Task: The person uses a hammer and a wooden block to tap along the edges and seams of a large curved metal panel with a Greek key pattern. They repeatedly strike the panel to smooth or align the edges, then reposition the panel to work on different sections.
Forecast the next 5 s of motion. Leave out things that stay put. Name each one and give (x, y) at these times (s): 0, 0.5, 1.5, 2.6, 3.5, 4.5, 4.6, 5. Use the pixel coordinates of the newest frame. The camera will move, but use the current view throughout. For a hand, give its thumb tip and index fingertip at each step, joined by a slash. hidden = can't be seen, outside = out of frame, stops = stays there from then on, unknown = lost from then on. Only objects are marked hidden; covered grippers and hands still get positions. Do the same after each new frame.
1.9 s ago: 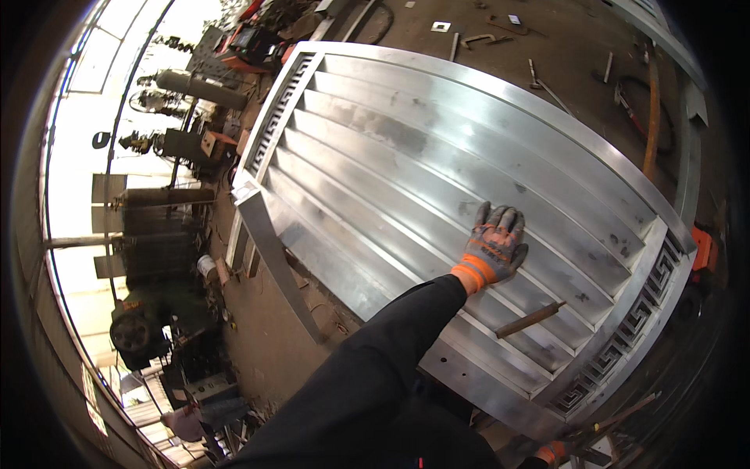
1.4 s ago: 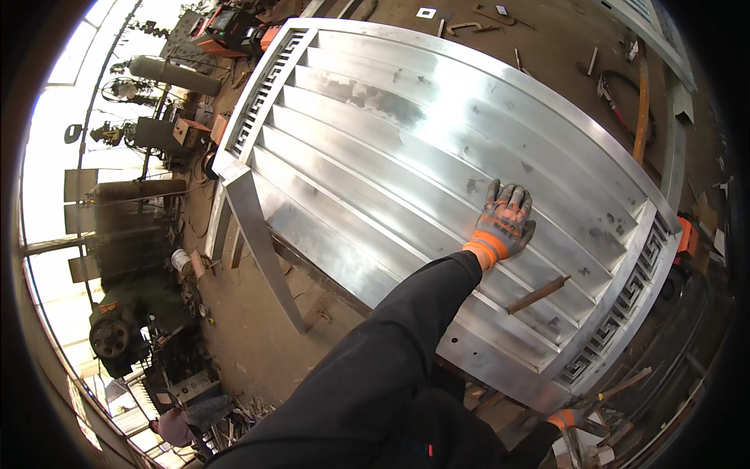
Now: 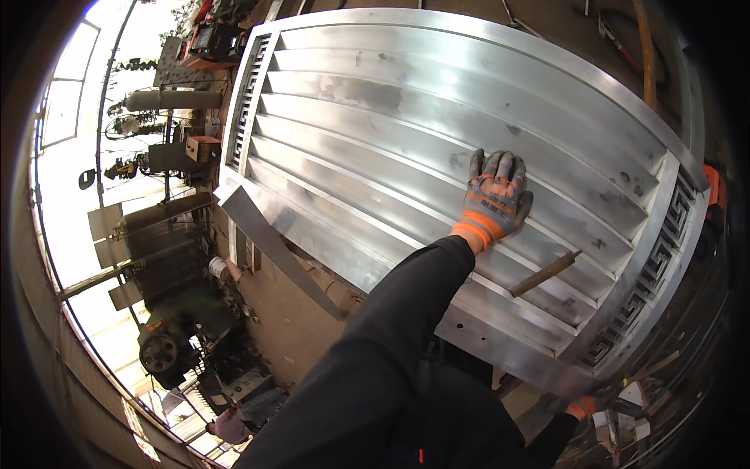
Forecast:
long flat file with yellow and black handle: (639, 375) (640, 376) (602, 376) (579, 393) (605, 361) stops
left hand: (528, 197)/(520, 163) (526, 195)/(521, 163) (512, 186)/(507, 155) (425, 321)/(433, 303) (452, 276)/(462, 253) (444, 281)/(456, 253) stops
right hand: (611, 377)/(617, 380) (610, 382)/(620, 385) (571, 376)/(587, 377) (519, 387)/(545, 388) (585, 366)/(606, 367) (591, 377)/(608, 371) stops

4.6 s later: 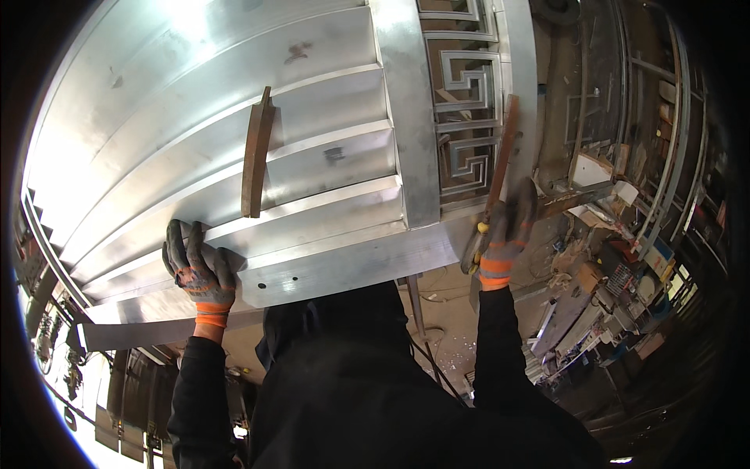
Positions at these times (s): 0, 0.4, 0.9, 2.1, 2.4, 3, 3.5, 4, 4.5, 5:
left hand: (218, 252)/(195, 223) (219, 250)/(196, 221) (222, 246)/(200, 219) (202, 248)/(175, 219) (388, 209)/(382, 175) (400, 297)/(420, 278) (398, 251)/(402, 232) (388, 254)/(399, 225) (389, 252)/(397, 222) (403, 149)/(395, 138)
right hand: (499, 206)/(521, 181) (501, 204)/(523, 181) (376, 207)/(389, 170) (487, 192)/(514, 165) (485, 192)/(514, 162) (488, 196)/(506, 171) (489, 177)/(514, 154) (477, 171)/(500, 151) (477, 168)/(506, 147) (475, 149)/(494, 129)

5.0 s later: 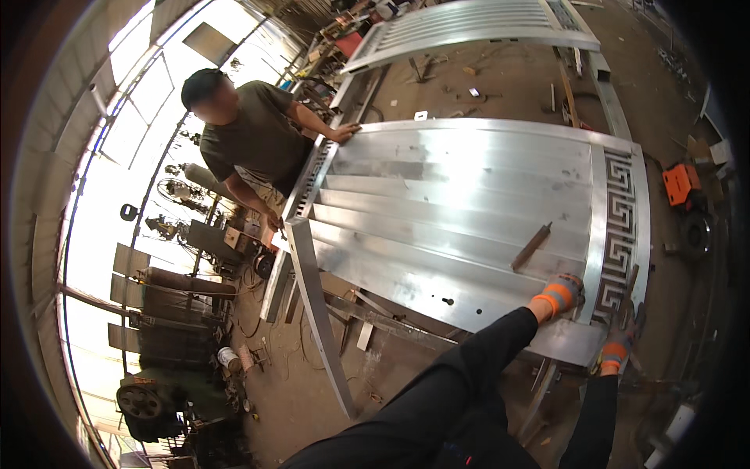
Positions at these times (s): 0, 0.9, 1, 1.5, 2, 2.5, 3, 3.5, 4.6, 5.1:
long flat file with yellow and black handle: (627, 299) (627, 299) (627, 299) (627, 299) (612, 342) (564, 426) outside outside hidden hidden
short rusty file block with pointed tang: (531, 247) (531, 247) (531, 247) (531, 247) (535, 255) (538, 353) outside outside hidden hidden
left hand: (578, 298)/(575, 294) (548, 341)/(561, 321) (538, 349)/(554, 329) (533, 368)/(550, 360) (531, 267)/(530, 247) (534, 355)/(537, 344) outside outside unknown
right hand: (613, 317)/(627, 305) (610, 321)/(621, 309) (608, 328)/(622, 316) (568, 348)/(575, 328) (592, 361)/(612, 357) (546, 445)/(556, 436) outside outside unknown

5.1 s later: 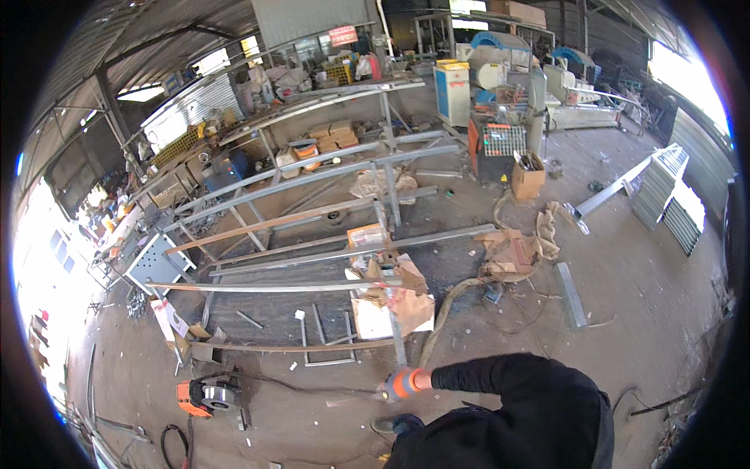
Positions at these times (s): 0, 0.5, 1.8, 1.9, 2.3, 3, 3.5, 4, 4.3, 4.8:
long flat file with yellow and black handle: (361, 399) (280, 430) outside outside hidden hidden hidden hidden hidden hidden
left hand: (324, 438)/(326, 439) outside outside outside outside unknown
right hand: (387, 401)/(383, 392) (295, 424)/(289, 421) outside outside unknown

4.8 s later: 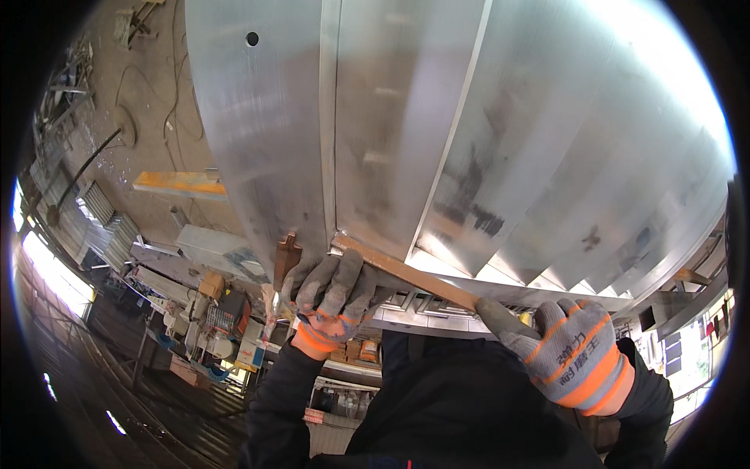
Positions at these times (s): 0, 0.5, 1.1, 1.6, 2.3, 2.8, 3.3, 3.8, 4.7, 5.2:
long flat file with yellow and black handle: (424, 280) (422, 283) (419, 282) (418, 287) (419, 286) (413, 288) (411, 286) (411, 287) (417, 287) (411, 288)
left hand: (371, 289)/(367, 267) (370, 287)/(364, 267) (374, 284)/(361, 264) (369, 290)/(361, 270) (368, 290)/(358, 264) (366, 289)/(355, 276) (369, 290)/(364, 268) stops
right hand: (536, 336)/(480, 303) (535, 343)/(486, 307) (526, 351)/(478, 313) (519, 362)/(474, 317) (523, 353)/(478, 319) (522, 356)/(477, 316) (528, 351)/(481, 311) (533, 351)/(478, 316) (522, 356)/(477, 316) (520, 356)/(473, 318)

